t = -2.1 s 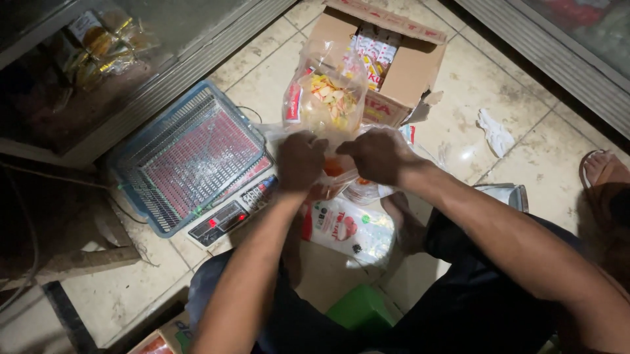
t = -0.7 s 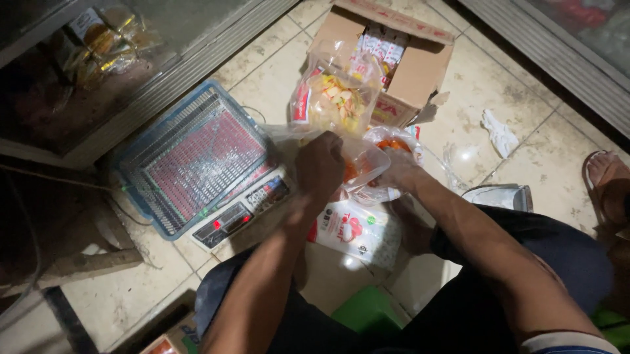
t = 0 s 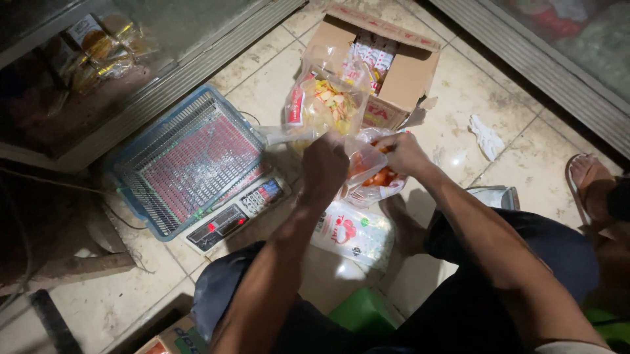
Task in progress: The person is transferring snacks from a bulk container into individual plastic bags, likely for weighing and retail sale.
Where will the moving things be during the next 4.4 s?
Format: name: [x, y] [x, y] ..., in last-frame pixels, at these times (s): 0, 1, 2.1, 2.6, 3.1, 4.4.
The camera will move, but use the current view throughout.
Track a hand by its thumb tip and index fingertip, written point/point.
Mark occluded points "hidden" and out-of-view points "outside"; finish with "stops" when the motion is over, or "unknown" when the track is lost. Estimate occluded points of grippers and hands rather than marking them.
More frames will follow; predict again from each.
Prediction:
left hand: [339, 146]/[341, 149] [351, 140]/[355, 142] [332, 142]/[337, 143] [335, 143]/[340, 144] [337, 145]/[340, 147] [338, 137]/[341, 141]
right hand: [375, 156]/[371, 153] [372, 158]/[360, 143] [366, 185]/[363, 163] [360, 182]/[365, 174] [377, 174]/[377, 163] [383, 137]/[371, 134]

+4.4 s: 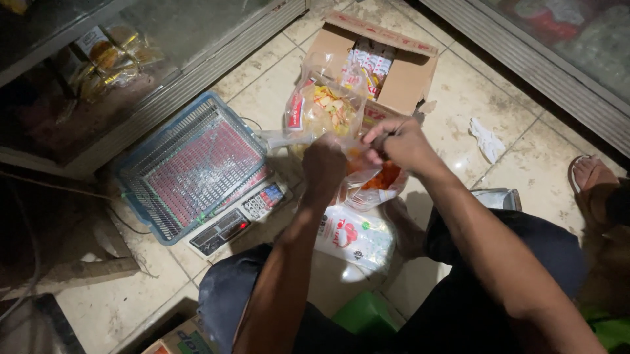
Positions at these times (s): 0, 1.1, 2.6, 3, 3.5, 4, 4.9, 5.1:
small clear plastic bag of orange snacks: [356, 168] [358, 173] [348, 175] [354, 168] [322, 176] [190, 149] [190, 180] [190, 180]
left hand: [334, 144]/[338, 147] [336, 145]/[339, 149] [338, 149]/[336, 153] [334, 147]/[335, 152] [313, 167]/[299, 155] [175, 155]/[150, 138] [151, 171]/[126, 171] [174, 164]/[123, 175]
right hand: [378, 142]/[366, 140] [360, 178]/[365, 174] [351, 166]/[343, 161] [365, 149]/[360, 133] [344, 153]/[349, 161] [199, 122]/[204, 135] [204, 144]/[205, 134] [205, 144]/[205, 131]

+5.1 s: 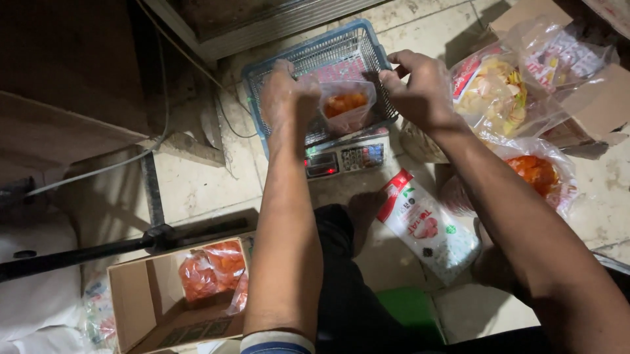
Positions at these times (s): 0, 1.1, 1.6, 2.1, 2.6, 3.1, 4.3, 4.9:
small clear plastic bag of orange snacks: [346, 106] [357, 105] [418, 101] [473, 182] [494, 193] [502, 193] [505, 189] [502, 186]
left hand: [347, 81]/[287, 69] [344, 97]/[331, 99] [405, 83]/[388, 75] [476, 156]/[471, 162] [487, 170]/[483, 165] [498, 162]/[487, 171] [510, 158]/[506, 167] [494, 158]/[496, 158]
right hand: [389, 75]/[392, 60] [367, 78]/[377, 82] [445, 71]/[454, 88] [539, 184]/[526, 182] [496, 201]/[496, 191] [505, 204]/[509, 201] [534, 192]/[519, 169] [498, 195]/[504, 183]

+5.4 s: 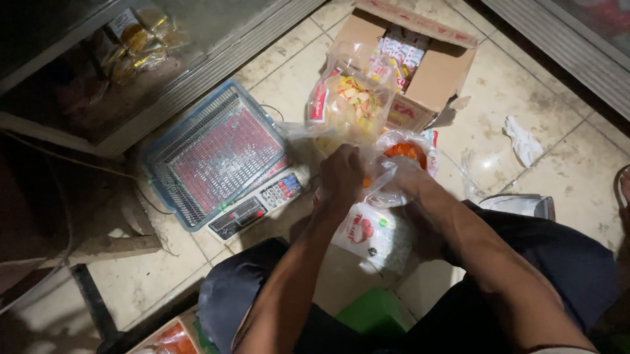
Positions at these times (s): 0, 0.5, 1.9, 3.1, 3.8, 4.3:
small clear plastic bag of orange snacks: [372, 177] [374, 175] [376, 170] [334, 163] [205, 145] [219, 167]
left hand: [356, 151]/[359, 155] [356, 152]/[361, 160] [359, 147]/[365, 151] [313, 152]/[305, 156] [175, 140]/[157, 132] [187, 164]/[187, 168]
right hand: [377, 184]/[381, 171] [389, 182]/[388, 168] [375, 163]/[372, 151] [348, 143]/[358, 158] [231, 113]/[231, 129] [233, 143]/[240, 145]

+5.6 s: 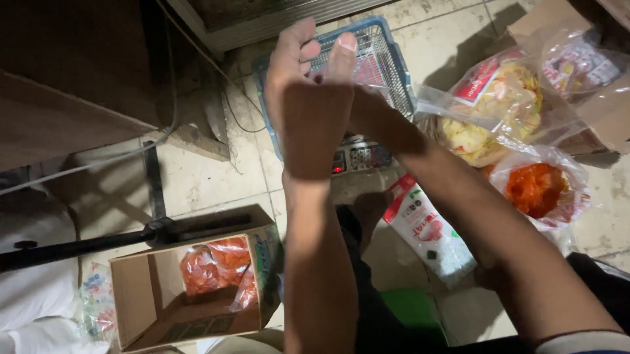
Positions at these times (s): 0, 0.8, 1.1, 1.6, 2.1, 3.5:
left hand: [343, 45]/[305, 22] [333, 31]/[297, 8] [338, 24]/[308, 3] [337, 25]/[309, 2] [334, 27]/[310, 5] [329, 30]/[314, 9]
right hand: [335, 112]/[339, 100] [359, 109]/[370, 106] [351, 105]/[364, 102] [355, 106]/[360, 116] [355, 106]/[360, 107] [430, 107]/[427, 108]

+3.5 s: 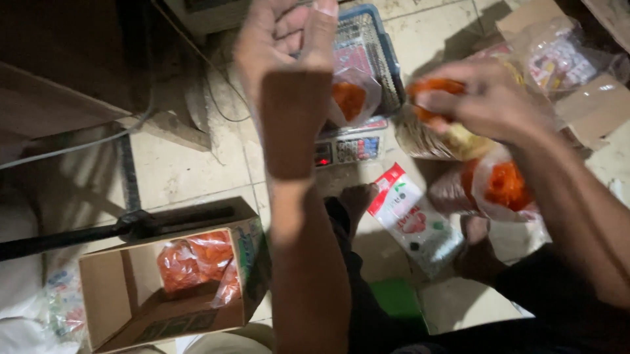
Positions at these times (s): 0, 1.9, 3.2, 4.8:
small clear plastic bag of orange snacks: [350, 99] [350, 99] [462, 237] [458, 239]
left hand: [328, 12]/outside [326, 75]/[307, 72] [453, 209]/[443, 213] [435, 214]/[435, 217]
right hand: [425, 100]/[421, 101] [382, 92]/[403, 79] [508, 228]/[511, 234] [494, 256]/[489, 243]

